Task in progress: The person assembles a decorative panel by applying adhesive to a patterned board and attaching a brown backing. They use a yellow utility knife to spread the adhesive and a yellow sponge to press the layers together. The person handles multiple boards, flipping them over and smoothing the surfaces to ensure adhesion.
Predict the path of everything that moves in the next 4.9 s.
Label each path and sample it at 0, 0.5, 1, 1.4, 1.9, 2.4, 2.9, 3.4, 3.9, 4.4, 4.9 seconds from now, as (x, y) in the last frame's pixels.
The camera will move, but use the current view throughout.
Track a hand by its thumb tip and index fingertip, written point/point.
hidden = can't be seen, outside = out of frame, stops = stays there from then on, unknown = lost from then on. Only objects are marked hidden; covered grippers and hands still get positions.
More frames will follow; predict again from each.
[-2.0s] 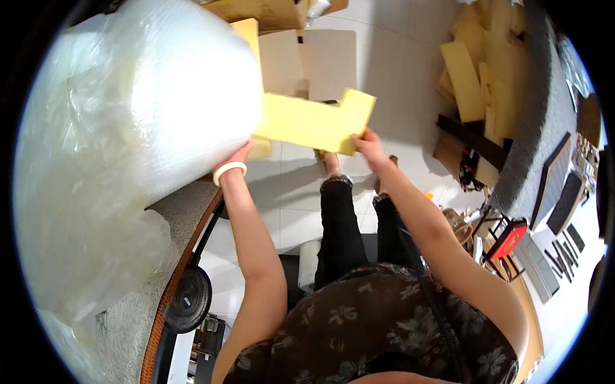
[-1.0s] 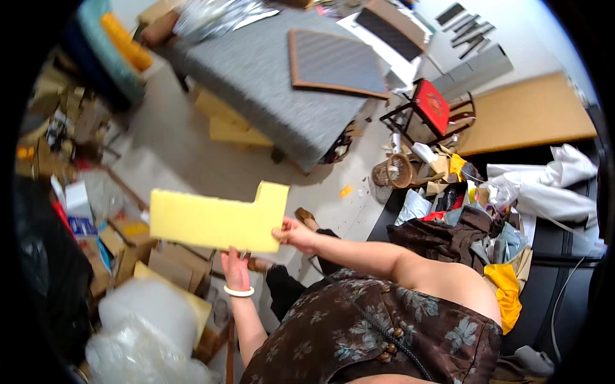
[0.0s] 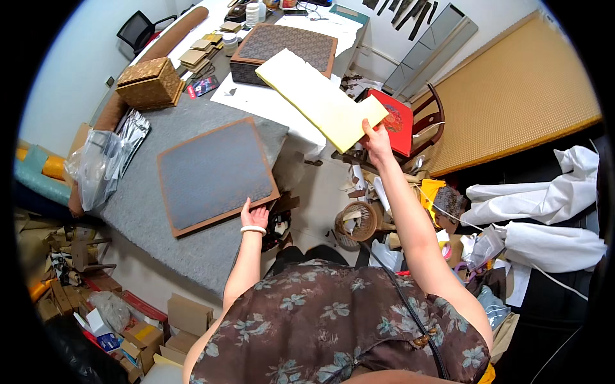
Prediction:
long L-shaped yellow foam sheet: (317, 100) (298, 51) (290, 46) hidden hidden hidden hidden hidden hidden (292, 43) (288, 40)
flat patterned box lid with brown border: (217, 176) (207, 161) (235, 103) (284, 43) (293, 52) (294, 59) (289, 62) (288, 56) (286, 54) (250, 126) (230, 163)
left hand: (245, 198)/(255, 208) (225, 183)/(225, 180) (270, 141)/(258, 140) (300, 63)/(285, 62) (279, 63)/(274, 70) (281, 78)/(277, 86) (258, 71)/(260, 83) (267, 69)/(268, 80) (269, 61)/(267, 81) (236, 157)/(240, 167) (206, 201)/(218, 211)
right hand: (362, 118)/(363, 117) (335, 51)/(334, 54) (326, 39)/(333, 42) (316, 18)/(311, 23) (307, 26)/(302, 31) (309, 32)/(304, 37) (293, 28)/(293, 36) (297, 29)/(298, 37) (297, 28)/(295, 33) (295, 42)/(287, 28) (303, 51)/(296, 33)

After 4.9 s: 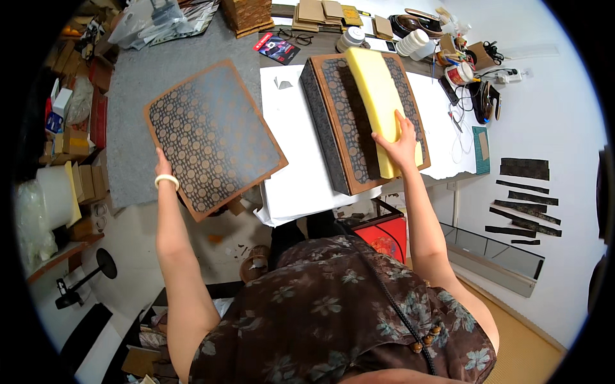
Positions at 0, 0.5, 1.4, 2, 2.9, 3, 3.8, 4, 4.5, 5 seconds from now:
long L-shaped yellow foam sheet: (381, 108) (189, 160) (92, 266) (59, 223) (126, 118) (130, 116) (156, 120) hidden hidden hidden
left hand: (158, 148)/(166, 160) (214, 175)/(201, 165) (94, 271)/(94, 265) (59, 230)/(62, 225) (121, 127)/(127, 124) (124, 126)/(130, 122) (159, 121)/(165, 123) (148, 122)/(154, 123) unknown
right hand: (373, 137)/(397, 110) (229, 206)/(217, 157) (101, 244)/(103, 238) (67, 225)/(74, 216) (121, 200)/(128, 200) (120, 201)/(126, 200) (112, 197)/(116, 194) (115, 198)/(118, 195) (75, 196)/(79, 205) (60, 238)/(64, 238)

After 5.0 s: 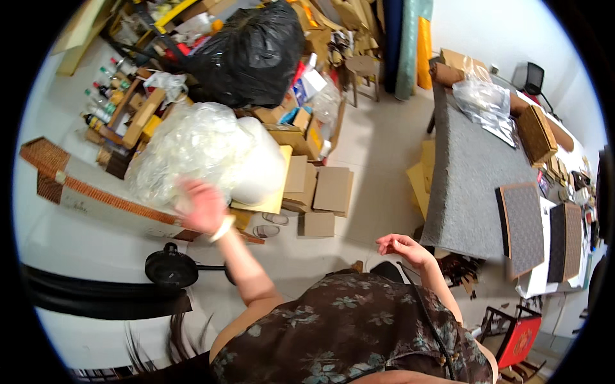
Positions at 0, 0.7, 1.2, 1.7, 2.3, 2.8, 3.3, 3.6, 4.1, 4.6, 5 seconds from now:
left hand: (175, 213)/(180, 187) (505, 304)/(509, 292) (515, 281)/(507, 290) (544, 292)/(539, 297) (568, 287)/(565, 292) (582, 282)/(579, 285) (577, 275)/(579, 273) stops
right hand: (394, 241)/(381, 243) (476, 310)/(472, 309) (486, 322)/(483, 321) (502, 339)/(499, 337) (538, 328)/(535, 328) (543, 340)/(541, 341) (564, 289)/(562, 289) (565, 280)/(563, 279) (579, 263)/(576, 263) (571, 270)/(569, 272) (568, 271)/(566, 272)

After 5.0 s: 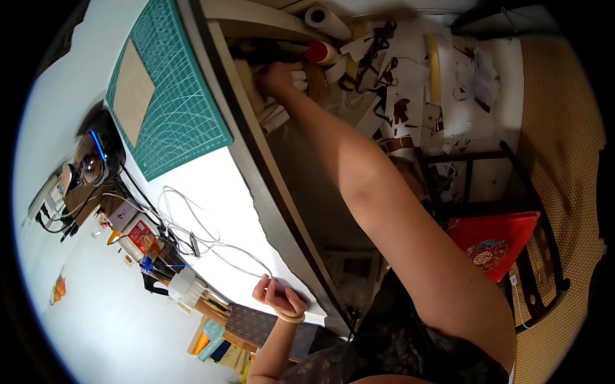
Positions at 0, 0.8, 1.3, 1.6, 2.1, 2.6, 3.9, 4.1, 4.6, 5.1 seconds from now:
flat patterned box lid with brown border: (317, 343) (317, 343) (317, 343) (317, 343) (317, 343) (327, 323) (282, 328) (288, 321) (295, 316) (286, 313)
short notched yellow foam sheet: hidden (275, 98) (481, 122) (237, 368) (285, 346) (285, 343) hidden hidden hidden hidden
left hand: (286, 290)/(270, 280) (324, 307)/(313, 309) (320, 352)/(316, 356) outside/(256, 370) (313, 354)/(313, 354) (350, 351)/(358, 342) (306, 358)/(305, 349) (310, 353)/(310, 345) (303, 349)/(303, 341) (292, 345)/(293, 335)
right hand: (253, 74)/(261, 69) (282, 94)/(279, 96) (491, 177)/(489, 155) (307, 371)/(287, 356) (284, 348)/(276, 339) (281, 352)/(275, 352) (259, 343)/(263, 330) (268, 331)/(274, 318) (265, 323)/(274, 313) (248, 323)/(256, 311)

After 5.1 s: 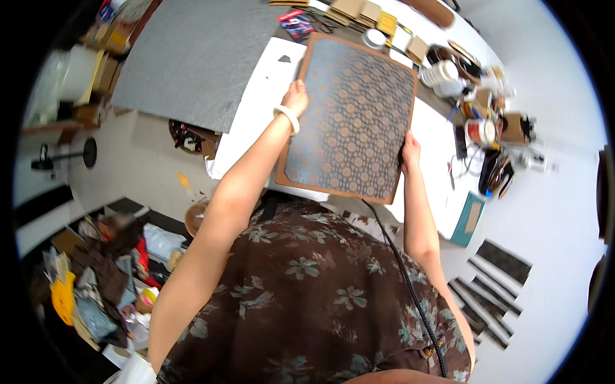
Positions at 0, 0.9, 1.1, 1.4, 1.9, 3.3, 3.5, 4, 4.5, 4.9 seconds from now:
flat patterned box lid with brown border: (352, 120) (355, 116) (355, 115) (356, 114) (354, 113) (356, 110) (280, 104) (210, 111) (308, 82) (328, 92)
short notched yellow foam sheet: hidden hidden hidden hidden hidden hidden (405, 123) (356, 117) (374, 159) (396, 137)
left hand: (300, 80)/(300, 84) (306, 79)/(305, 88) (305, 78)/(302, 82) (305, 77)/(305, 82) (304, 80)/(301, 87) (285, 71)/(293, 80) (249, 74)/(266, 77) (240, 99)/(250, 103) (250, 68)/(272, 69) (299, 64)/(304, 72)
right hand: (410, 131)/(400, 132) (421, 127)/(410, 127) (420, 124)/(410, 126) (420, 123)/(409, 125) (418, 126)/(408, 132) (419, 107)/(413, 100) (356, 86)/(346, 58) (360, 134)/(384, 134) (384, 189)/(385, 170) (403, 142)/(403, 134)

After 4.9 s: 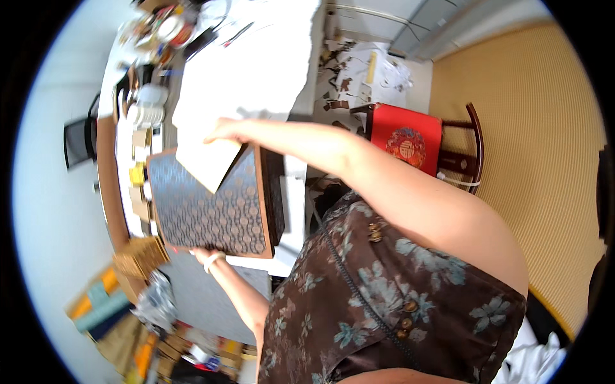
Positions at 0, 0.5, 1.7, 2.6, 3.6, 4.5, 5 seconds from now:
flat patterned box lid with brown border: (207, 204) (226, 174) hidden hidden hidden hidden (196, 166)
short notched yellow foam sheet: (204, 149) (338, 26) (342, 36) (327, 38) (336, 32) hidden hidden
small thin off-white foam rectangle: hidden hidden hidden hidden (369, 57) (323, 48) outside
left hand: (192, 242)/(198, 231) (181, 143)/(167, 145) (327, 53)/(334, 53) (324, 56)/(327, 56) (329, 51)/(328, 50) (342, 49)/(346, 50) (297, 90)/(301, 86)
right hand: (200, 149)/(199, 142) (346, 35)/(349, 37) (297, 26)/(298, 24) (253, 31)/(250, 29) (355, 52)/(346, 56) (322, 31)/(324, 29) outside

